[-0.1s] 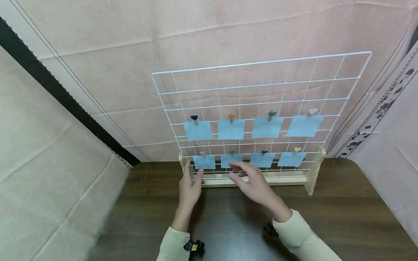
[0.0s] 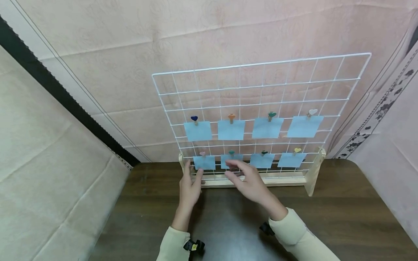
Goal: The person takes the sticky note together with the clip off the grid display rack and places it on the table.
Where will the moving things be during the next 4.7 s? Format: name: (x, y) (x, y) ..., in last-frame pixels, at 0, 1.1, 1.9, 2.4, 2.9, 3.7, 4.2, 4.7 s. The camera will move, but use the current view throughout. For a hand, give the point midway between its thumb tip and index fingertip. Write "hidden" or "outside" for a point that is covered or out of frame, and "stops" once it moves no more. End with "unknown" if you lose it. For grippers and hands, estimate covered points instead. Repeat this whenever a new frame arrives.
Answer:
light blue sticky note: (204, 162) (204, 162) (201, 163) (201, 163) (201, 163) (200, 165) (200, 167) (197, 172)
pink heart clip: (202, 154) (202, 154) (203, 154) (202, 154) (203, 154) (203, 154) (206, 156) (212, 158)
left hand: (194, 163) (195, 164) (196, 164) (196, 165) (195, 164) (194, 166) (191, 169) (189, 173)
right hand: (224, 168) (200, 152) (199, 151) (199, 152) (199, 153) (199, 152) (203, 153) (210, 155)

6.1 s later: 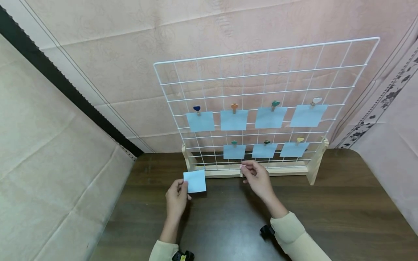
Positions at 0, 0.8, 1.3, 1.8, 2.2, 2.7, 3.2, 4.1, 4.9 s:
light blue sticky note: (195, 181) (196, 190) (198, 194) (198, 198) (197, 199) (196, 200) (195, 201) stops
pink heart clip: (242, 170) (261, 182) (271, 187) (275, 192) (279, 193) (283, 196) (285, 197) stops
left hand: (186, 181) (187, 190) (189, 193) (189, 196) (188, 197) (187, 199) (186, 199) (183, 200) (182, 198)
right hand: (240, 165) (259, 177) (269, 182) (273, 188) (276, 189) (280, 191) (282, 193) (283, 192) (279, 188)

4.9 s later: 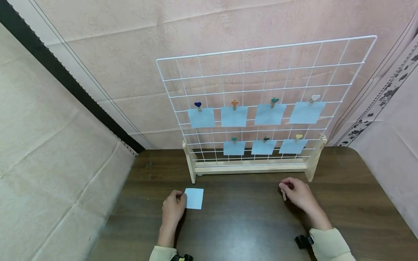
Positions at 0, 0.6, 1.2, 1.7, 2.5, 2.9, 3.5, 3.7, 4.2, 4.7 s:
left hand: (182, 194) (182, 193) (188, 180) (190, 168) (189, 157) (190, 151) (188, 143) (187, 140) (188, 134) (188, 129)
right hand: (278, 184) (272, 180) (254, 167) (242, 160) (225, 147) (222, 136) (214, 123) (211, 116) (204, 107) (195, 102)

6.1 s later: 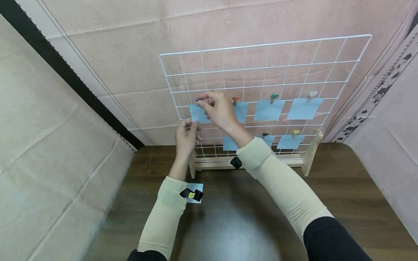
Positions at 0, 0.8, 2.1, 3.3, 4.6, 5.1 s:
light blue sticky note: (199, 114) (201, 115) (204, 124) (205, 141) (211, 159) (214, 169)
dark blue heart clip: (199, 102) (201, 100) (221, 105) (240, 127) (275, 148) (283, 156)
left hand: (195, 122) (194, 124) (194, 132) (196, 150) (202, 168) (205, 177)
right hand: (195, 101) (197, 99) (217, 102) (238, 124) (273, 145) (281, 152)

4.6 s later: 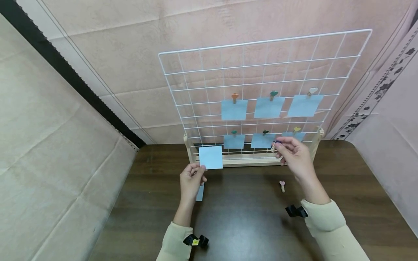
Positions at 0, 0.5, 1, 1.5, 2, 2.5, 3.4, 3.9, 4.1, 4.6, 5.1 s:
light blue sticky note: (211, 157) (215, 167) (215, 174) (214, 177) (215, 181) (214, 185) (215, 189) stops
dark blue heart clip: (275, 146) (284, 153) (287, 160) (289, 166) (290, 172) (290, 175) (290, 180) (290, 182) (290, 184) stops
left hand: (202, 166) (206, 175) (206, 181) (205, 183) (205, 186) (205, 189) (207, 192) (208, 194) stops
right hand: (273, 142) (281, 150) (284, 157) (288, 162) (289, 168) (288, 170) (288, 174) (287, 178) (287, 179) (289, 182) (287, 182)

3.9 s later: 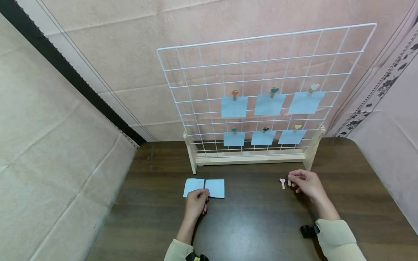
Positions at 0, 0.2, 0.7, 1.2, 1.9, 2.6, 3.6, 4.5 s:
left hand: (208, 192) (208, 192) (209, 191) (210, 192) (211, 190) (218, 180) (220, 154) (222, 141)
right hand: (287, 176) (288, 177) (289, 179) (287, 180) (287, 174) (274, 162) (248, 144) (235, 128)

